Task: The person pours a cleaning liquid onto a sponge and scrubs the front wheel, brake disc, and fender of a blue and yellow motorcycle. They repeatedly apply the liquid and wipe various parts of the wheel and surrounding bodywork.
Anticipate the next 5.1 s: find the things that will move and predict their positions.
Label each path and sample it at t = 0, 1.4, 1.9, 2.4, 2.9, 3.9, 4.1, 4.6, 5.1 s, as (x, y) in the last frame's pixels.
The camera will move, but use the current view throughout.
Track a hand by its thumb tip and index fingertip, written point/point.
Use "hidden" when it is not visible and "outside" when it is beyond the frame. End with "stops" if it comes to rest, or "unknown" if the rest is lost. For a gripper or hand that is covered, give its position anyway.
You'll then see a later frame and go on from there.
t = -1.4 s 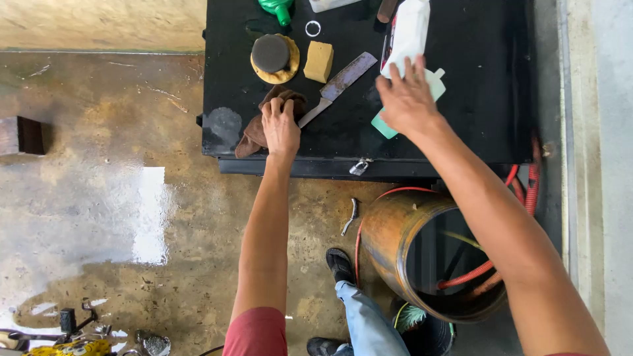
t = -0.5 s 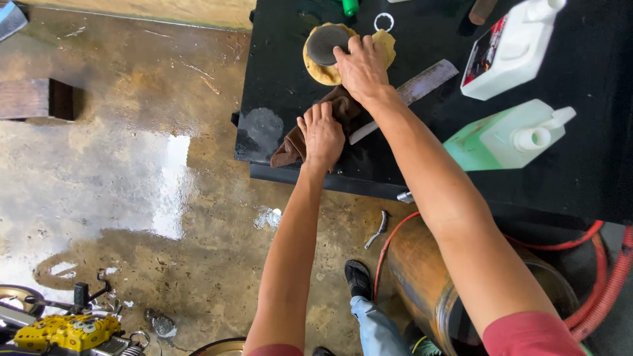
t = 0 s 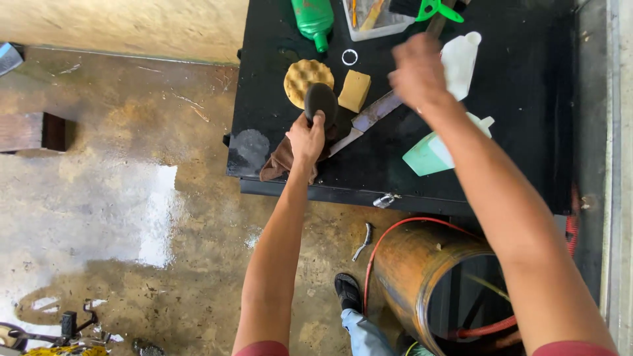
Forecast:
round black sponge pad: (320, 103) outside outside outside outside outside outside outside outside
white plastic bottle with red label: (458, 65) outside outside outside outside outside outside outside outside
left hand: (318, 113)/(321, 126) outside/(184, 342) outside outside outside outside outside outside outside
right hand: (393, 76)/(399, 57) outside/(185, 333) outside outside outside outside outside outside outside

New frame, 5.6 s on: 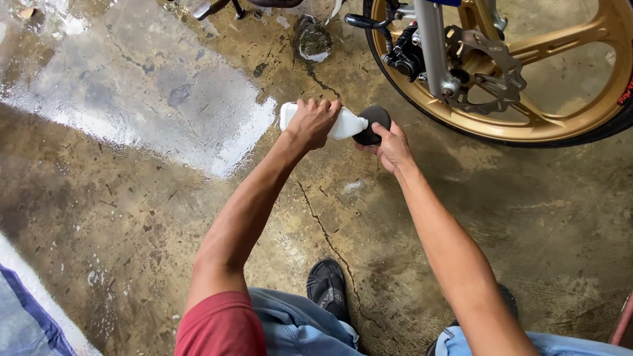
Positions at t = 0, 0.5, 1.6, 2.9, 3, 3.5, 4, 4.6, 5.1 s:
round black sponge pad: (372, 126) (372, 127) (378, 121) outside outside outside outside outside outside
white plastic bottle with red label: (326, 121) (326, 122) (320, 139) (302, 139) stops
left hand: (317, 136)/(329, 107) (320, 138)/(325, 110) (320, 154)/(305, 134) (522, 22)/outside (523, 14)/outside outside (522, 6)/outside outside (505, 15)/outside
right hand: (373, 123)/(375, 116) (375, 126)/(376, 117) (380, 121)/(378, 114) outside outside outside outside outside outside

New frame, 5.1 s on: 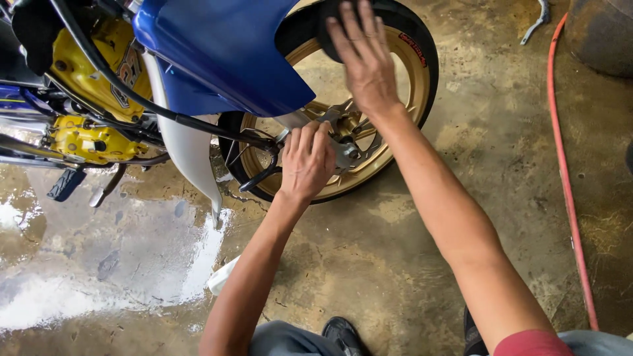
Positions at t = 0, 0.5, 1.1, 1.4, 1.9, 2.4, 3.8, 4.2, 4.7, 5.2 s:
round black sponge pad: (341, 30) (409, 38) (407, 39) (334, 41) (356, 39) (337, 38) (320, 37) (419, 55) (429, 80) (420, 123)
left hand: (324, 141)/(327, 124) (333, 146)/(334, 128) (330, 148)/(334, 131) (328, 152)/(331, 135) (335, 140)/(338, 117) (335, 134)/(337, 113) (336, 144)/(340, 128) (345, 134)/(348, 107) (356, 160)/(363, 141) (351, 153)/(359, 140)
right hand: (367, 47)/(332, 20) (402, 63)/(413, 21) (399, 62)/(410, 23) (336, 52)/(325, 31) (355, 56)/(351, 23) (346, 35)/(327, 24) (345, 42)/(303, 24) (417, 78)/(425, 39) (424, 93)/(437, 64) (413, 127)/(429, 112)

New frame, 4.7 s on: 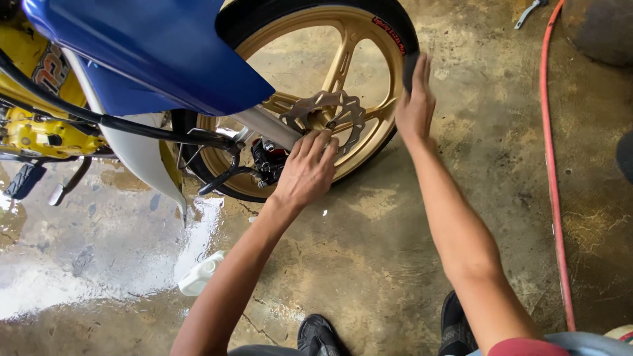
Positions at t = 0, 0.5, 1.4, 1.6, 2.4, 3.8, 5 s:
round black sponge pad: (412, 71) (403, 117) (398, 41) (414, 82) (401, 45) (399, 51) (313, 38)
gold motorcycle front wheel with black tire: (302, 107) (302, 107) (302, 107) (302, 107) (302, 107) (318, 111) (315, 107)
left hand: (329, 161)/(336, 142) (322, 155)/(329, 142) (319, 119)/(321, 105) (344, 76)/(329, 59) (357, 90)/(351, 69) (258, 205)/(265, 188) (248, 204)/(255, 183)
right hand: (407, 86)/(421, 54) (396, 121)/(413, 105) (403, 67)/(401, 24) (406, 97)/(426, 64) (399, 67)/(403, 31) (400, 62)/(407, 36) (310, 28)/(303, 17)

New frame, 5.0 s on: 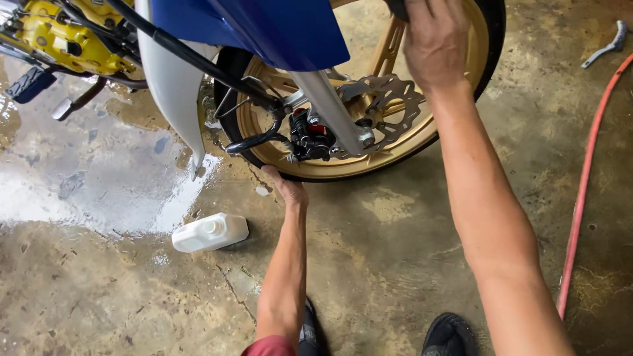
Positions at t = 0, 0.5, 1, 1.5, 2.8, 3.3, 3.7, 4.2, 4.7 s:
round black sponge pad: (404, 8) (455, 125) (488, 28) (483, 41) (484, 27) (446, 6) (455, 0) outside (484, 40)
left hand: (265, 171)/(275, 151) (234, 126)/(242, 122) (234, 117)/(224, 105) (255, 162)/(259, 144) (237, 113)/(243, 114) (251, 161)/(256, 146) (258, 164)/(272, 145) (236, 101)/(233, 100) (223, 158)/(222, 145)
right hand: outside (445, 133)/(471, 119) (472, 33)/(519, 11) (479, 77)/(498, 31) (463, 56)/(510, 14) (465, 41)/outside (459, 50)/outside (426, 9)/outside (465, 64)/(504, 31)

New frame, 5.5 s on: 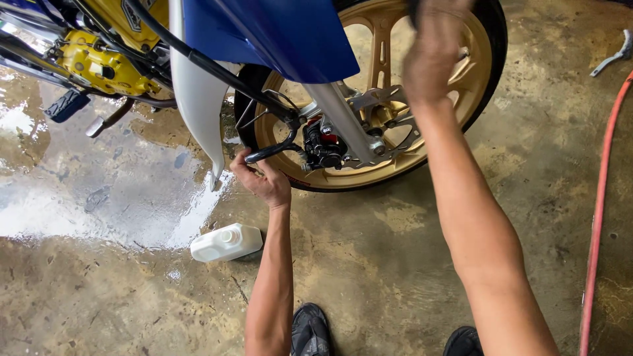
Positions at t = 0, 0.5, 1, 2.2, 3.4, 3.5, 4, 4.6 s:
round black sponge pad: (418, 10) (386, 17) (347, 9) (418, 9) (470, 122) (453, 139) (347, 180) (239, 141)
left hand: (257, 158)/(252, 151) (252, 177)/(249, 173) (260, 179)/(258, 171) (261, 182)/(256, 176) (294, 178)/(291, 170) (297, 173)/(296, 165) (256, 179)/(264, 168) (235, 231)/(240, 219)
right hand: (445, 38)/outside (422, 31)/outside (340, 46)/(308, 38) (447, 26)/outside (454, 135)/(479, 113) (438, 148)/(461, 133) (339, 181)/(351, 177) (235, 160)/(230, 137)

